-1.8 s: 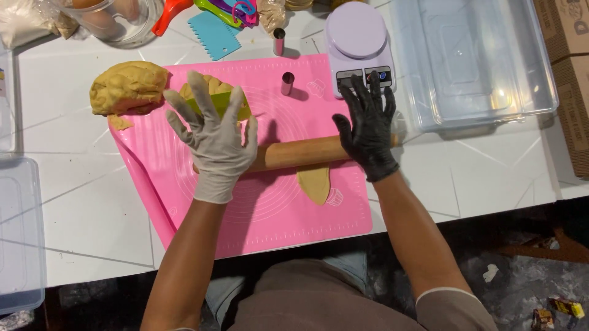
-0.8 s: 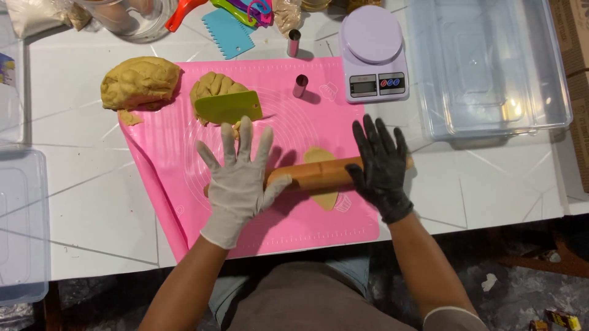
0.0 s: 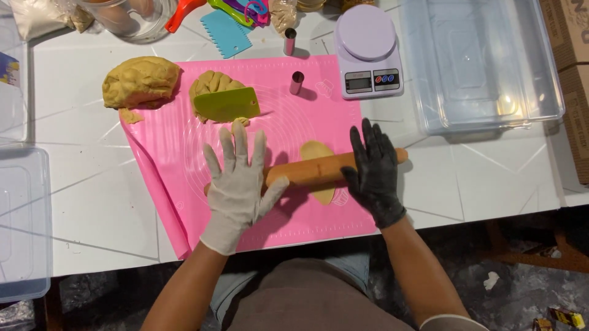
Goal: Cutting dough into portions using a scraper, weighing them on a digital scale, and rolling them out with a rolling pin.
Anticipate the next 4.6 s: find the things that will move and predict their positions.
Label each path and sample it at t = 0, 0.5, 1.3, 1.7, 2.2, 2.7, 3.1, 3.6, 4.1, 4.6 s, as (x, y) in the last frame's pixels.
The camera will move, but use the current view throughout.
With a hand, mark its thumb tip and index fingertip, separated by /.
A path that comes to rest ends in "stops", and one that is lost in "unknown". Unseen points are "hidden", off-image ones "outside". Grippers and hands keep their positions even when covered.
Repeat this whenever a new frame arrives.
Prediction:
wooden rolling pin: (306, 173) (309, 203) (303, 144) (309, 169) (311, 190) (307, 139) (309, 145) (314, 191) (313, 169) (305, 131)
left hand: (287, 178)/(262, 132) (298, 248)/(281, 195) (285, 118)/(255, 72) (302, 184)/(278, 129) (304, 227)/(289, 179) (301, 118)/(269, 73) (303, 134)/(269, 84) (315, 248)/(293, 186) (306, 190)/(287, 138) (298, 105)/(264, 60)
right hand: (339, 170)/(351, 127) (354, 226)/(360, 186) (333, 99)/(345, 63) (345, 164)/(355, 129) (354, 202)/(363, 168) (342, 98)/(357, 60) (341, 113)/(353, 79) (373, 209)/(370, 181) (356, 175)/(361, 140) (339, 95)/(349, 64)

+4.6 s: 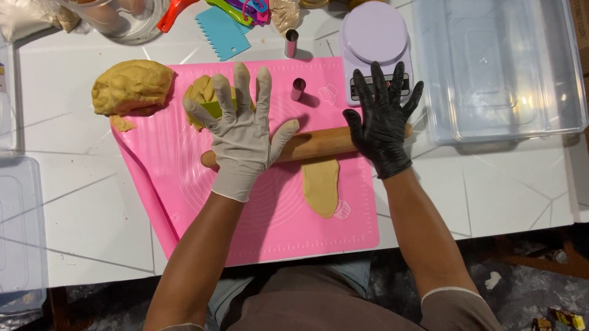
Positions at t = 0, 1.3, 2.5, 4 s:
wooden rolling pin: (306, 145) (314, 227) (317, 189) (303, 167)
flattened oval dough piece: (321, 184) (328, 236) (321, 200) (321, 200)
left hand: (299, 119)/(264, 69) (304, 270)/(298, 238) (324, 234)/(294, 171) (265, 113)/(271, 102)
right hand: (344, 107)/(356, 73) (357, 264)/(362, 226) (351, 185)/(362, 150) (340, 103)/(352, 82)

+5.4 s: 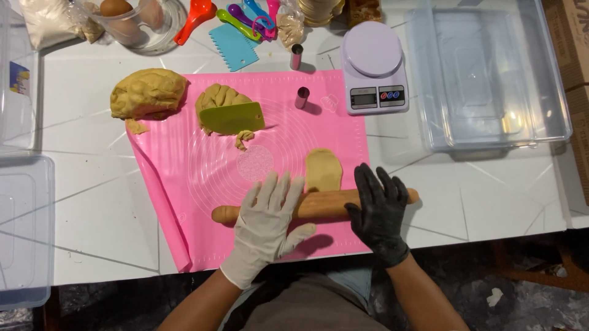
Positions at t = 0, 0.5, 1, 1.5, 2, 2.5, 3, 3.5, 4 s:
wooden rolling pin: (316, 205) (305, 155) (307, 158) (313, 218) (313, 206) (312, 193) (313, 201) (314, 217) (315, 209)
flattened oval dough piece: (324, 177) (321, 149) (323, 156) (333, 217) (331, 206) (325, 191) (325, 182) stops
left hand: (315, 230)/(302, 180) (288, 106)/(257, 64) (303, 132)/(286, 93) (321, 258)/(299, 197) (295, 211)/(295, 180) (298, 189)/(293, 178) (297, 198)/(297, 179) (304, 227)/(301, 187) (304, 235)/(301, 195)
right hand: (346, 203)/(355, 169) (333, 101)/(346, 75) (336, 109)/(343, 92) (352, 231)/(356, 199) (348, 212)/(349, 182) (324, 199)/(322, 179) (323, 165)/(319, 165) (327, 158)/(325, 148) (362, 223)/(358, 189)

